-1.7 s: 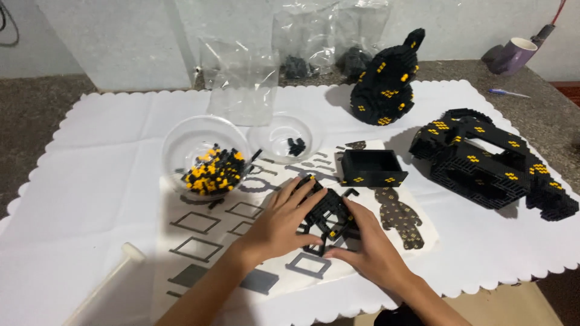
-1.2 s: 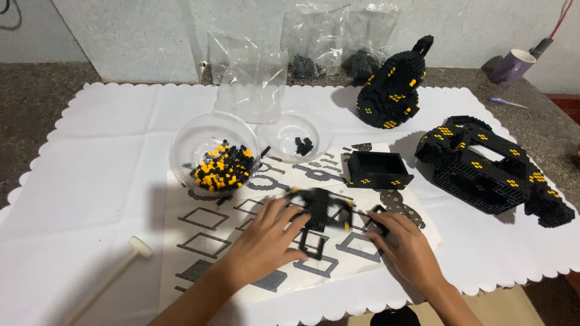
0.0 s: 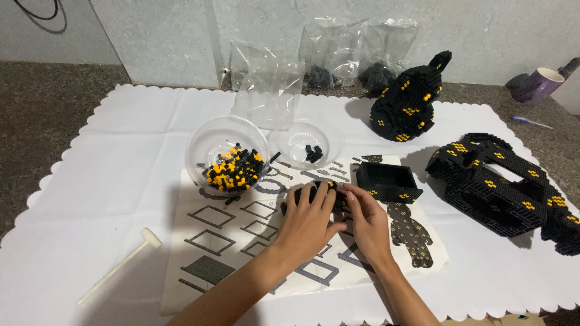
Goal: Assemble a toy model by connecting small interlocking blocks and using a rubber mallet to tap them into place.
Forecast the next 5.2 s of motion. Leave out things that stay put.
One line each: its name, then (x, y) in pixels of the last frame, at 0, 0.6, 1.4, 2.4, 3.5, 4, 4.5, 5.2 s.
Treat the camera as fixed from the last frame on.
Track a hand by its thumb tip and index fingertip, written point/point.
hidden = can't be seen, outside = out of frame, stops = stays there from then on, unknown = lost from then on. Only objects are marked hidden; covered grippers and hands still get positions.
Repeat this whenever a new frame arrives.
flat black block assembly with yellow corners: (319, 197) (308, 189) (171, 126) (159, 135) stops
black block drawer: (389, 181) (389, 181) (388, 181) (364, 193) (270, 210) (272, 209) (268, 215) (268, 216)
long black block strip: (272, 159) (272, 159) (272, 159) (266, 165) (230, 179) (226, 183) stops
left hand: (341, 221)/(332, 194) (308, 208)/(305, 184) (179, 136)/(167, 124) (258, 184)/(264, 177) (218, 183)/(217, 179) (277, 235)/(272, 188) (276, 218)/(274, 183) (229, 171)/(226, 170)
right hand: (351, 192)/(344, 182) (376, 180)/(373, 171) (356, 187)/(371, 173) (331, 210)/(345, 184) (276, 224)/(280, 198) (366, 158)/(369, 154) (367, 158)/(369, 156) (360, 161)/(361, 157)

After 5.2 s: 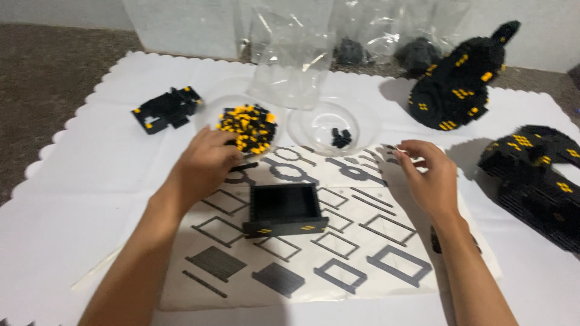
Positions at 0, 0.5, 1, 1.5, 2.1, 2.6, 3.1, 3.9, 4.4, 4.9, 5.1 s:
black block drawer: (285, 209) (285, 209) (285, 209) (285, 209) (285, 209) (285, 209) (304, 215) (310, 203) stops
clear bowl with a few black blocks: (330, 126) (323, 117) (312, 108) (350, 158) stops
short black block strip: hidden hidden hidden hidden hidden hidden (402, 151) (385, 203) (370, 226) (379, 228) (376, 227)
left hand: (242, 154)/(240, 154) (256, 164)/(239, 164) (254, 158)/(241, 155) (249, 154)/(241, 156) (249, 156)/(243, 155) (276, 173)/(265, 131) (313, 240)/(324, 195) (331, 171)/(336, 163) (367, 178)/(363, 177) (366, 225)/(372, 229) (374, 237)/(375, 235)
right hand: (399, 152)/(400, 147) (368, 119)/(367, 116) (342, 84)/(356, 98) (377, 142)/(388, 156) (344, 167)/(340, 156) (375, 143)/(376, 129) (403, 159)/(401, 152) (390, 208)/(385, 201) (376, 226)/(367, 216) (380, 232)/(374, 222) (379, 234)/(374, 224)

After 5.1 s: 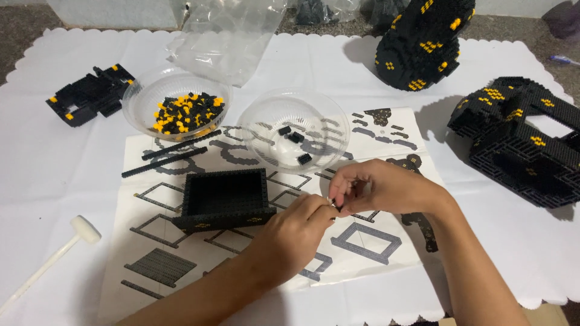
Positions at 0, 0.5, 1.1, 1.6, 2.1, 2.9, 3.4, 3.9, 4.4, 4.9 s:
short black block strip: (338, 207) (340, 214) (334, 211) (334, 211) (335, 212) (335, 213) (339, 215) (336, 219) stops
left hand: (333, 221)/(335, 218) (323, 217)/(330, 209) (323, 212)/(325, 209) (327, 214)/(326, 212) (327, 214)/(327, 212) (307, 211)/(325, 219) (331, 213)/(334, 217) (335, 220)/(333, 212) (327, 223)/(335, 224) (328, 221)/(336, 224)
right hand: (341, 215)/(335, 204) (345, 218)/(338, 206) (341, 215)/(336, 204) (339, 216)/(334, 202) (339, 218)/(336, 206) (340, 215)/(333, 200) (341, 224)/(335, 207) (343, 229)/(336, 210) (339, 222)/(335, 209) (337, 220)/(334, 210)

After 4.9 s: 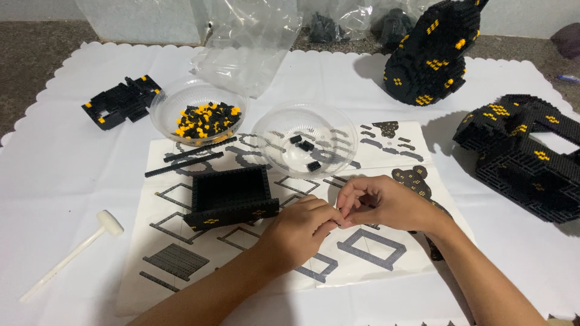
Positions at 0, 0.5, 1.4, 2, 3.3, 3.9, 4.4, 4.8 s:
white mallet: (80, 249) (80, 249) (219, 226) (324, 209) (333, 218) (335, 218) (224, 247) (115, 239)
left hand: (334, 222)/(342, 225) (315, 232)/(319, 218) (275, 316)/(273, 249) (294, 248)/(315, 209) (297, 257)/(321, 215) (298, 257)/(319, 216) (171, 286)/(217, 249) (98, 260)/(103, 239)
right hand: (343, 222)/(340, 212) (343, 225)/(342, 212) (347, 221)/(341, 211) (349, 220)/(342, 207) (350, 222)/(345, 209) (352, 221)/(346, 209) (357, 204)/(354, 196) (342, 225)/(340, 211)

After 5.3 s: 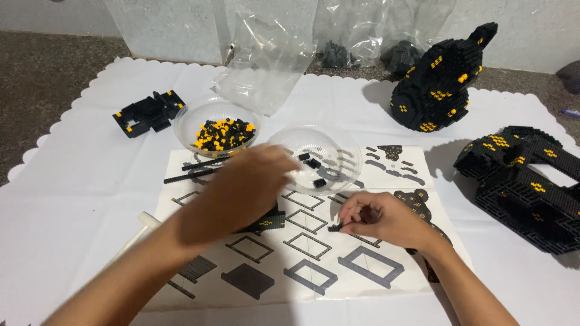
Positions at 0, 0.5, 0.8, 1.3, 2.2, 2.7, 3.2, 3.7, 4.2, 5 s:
white mallet: (134, 238) (134, 238) (134, 238) (134, 238) (134, 238) (134, 238) (134, 238) (134, 238) (144, 240) (337, 231)
short black block strip: (336, 228) (351, 223) (351, 223) (352, 232) (347, 229) (347, 230) (346, 229) (343, 227) (335, 230) (333, 232)
left hand: (283, 173)/(292, 169) (307, 164)/(310, 162) (329, 153)/(324, 155) (337, 241)/(340, 227) (341, 221)/(339, 219) (341, 223)/(339, 224) (338, 224)/(339, 227) (334, 226)/(332, 228) (156, 240)/(134, 217) (298, 260)/(315, 227)
right hand: (343, 231)/(341, 224) (359, 227)/(354, 218) (358, 226)/(355, 218) (360, 235)/(351, 218) (354, 237)/(349, 229) (354, 236)/(353, 231) (352, 237)/(350, 231) (349, 231)/(346, 223) (347, 222)/(344, 217) (349, 233)/(343, 220)

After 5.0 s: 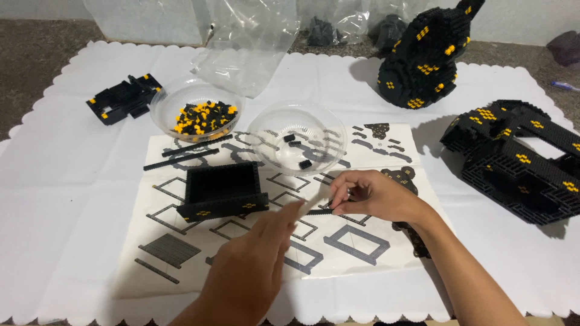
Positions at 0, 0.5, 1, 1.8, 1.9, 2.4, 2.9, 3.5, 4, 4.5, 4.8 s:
white mallet: (308, 205) (317, 195) (324, 196) (306, 213) (300, 215) (311, 206) (306, 200) (305, 209) (162, 241) (56, 238) (56, 238)
short black block strip: (318, 212) (319, 211) (324, 211) (318, 225) (318, 215) (329, 205) (319, 205) (320, 204) (313, 201) (309, 199) (325, 193)
left hand: (282, 241)/(298, 207) (285, 232)/(306, 193) (288, 223)/(314, 193) (284, 243)/(301, 207) (282, 238)/(295, 205) (277, 234)/(308, 197) (273, 232)/(307, 190) (273, 249)/(300, 204) (149, 253)/(161, 250) (184, 115)/(178, 118) (201, 113)/(212, 114)
right hand: (334, 212)/(328, 199) (335, 210)/(333, 203) (337, 213)/(329, 194) (332, 218)/(324, 202) (333, 214)/(325, 198) (333, 205)/(326, 193) (333, 201)/(326, 190) (334, 202)/(326, 192) (325, 199)/(322, 197) (321, 200)/(315, 195) (337, 195)/(330, 186)

